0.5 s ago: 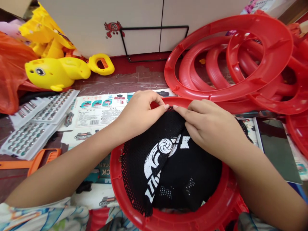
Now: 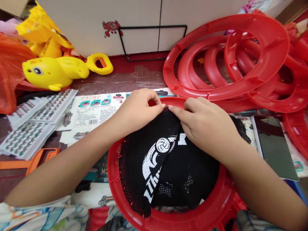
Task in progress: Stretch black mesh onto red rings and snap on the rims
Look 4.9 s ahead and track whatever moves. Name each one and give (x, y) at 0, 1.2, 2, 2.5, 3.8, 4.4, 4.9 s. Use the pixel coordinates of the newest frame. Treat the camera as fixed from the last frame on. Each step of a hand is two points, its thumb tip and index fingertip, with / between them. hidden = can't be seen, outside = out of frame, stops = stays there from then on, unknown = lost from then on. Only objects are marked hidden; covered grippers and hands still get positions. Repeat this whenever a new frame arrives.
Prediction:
red plastic ring: (171, 166) (169, 170) (169, 170) (167, 170) stops
black mesh with Throw Ball logo: (168, 159) (167, 164) (167, 163) (164, 163) stops
left hand: (162, 105)/(159, 109) (170, 109)/(169, 111) (170, 106)/(168, 111) (154, 108)/(167, 106) (166, 105)/(164, 113) (163, 105)/(161, 112) (163, 106)/(167, 108)
right hand: (182, 114)/(171, 108) (187, 113)/(177, 119) (185, 110)/(176, 111) (179, 117)/(174, 106) (183, 116)/(171, 111) stops

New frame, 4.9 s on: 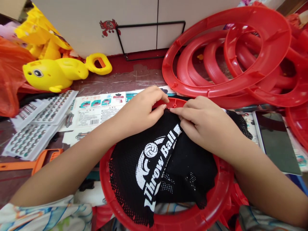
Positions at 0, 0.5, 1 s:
left hand: (163, 104)/(167, 106) (167, 112)/(164, 114) (168, 107)/(162, 109)
right hand: (181, 114)/(171, 111) (174, 124)/(172, 109) (184, 114)/(173, 115)

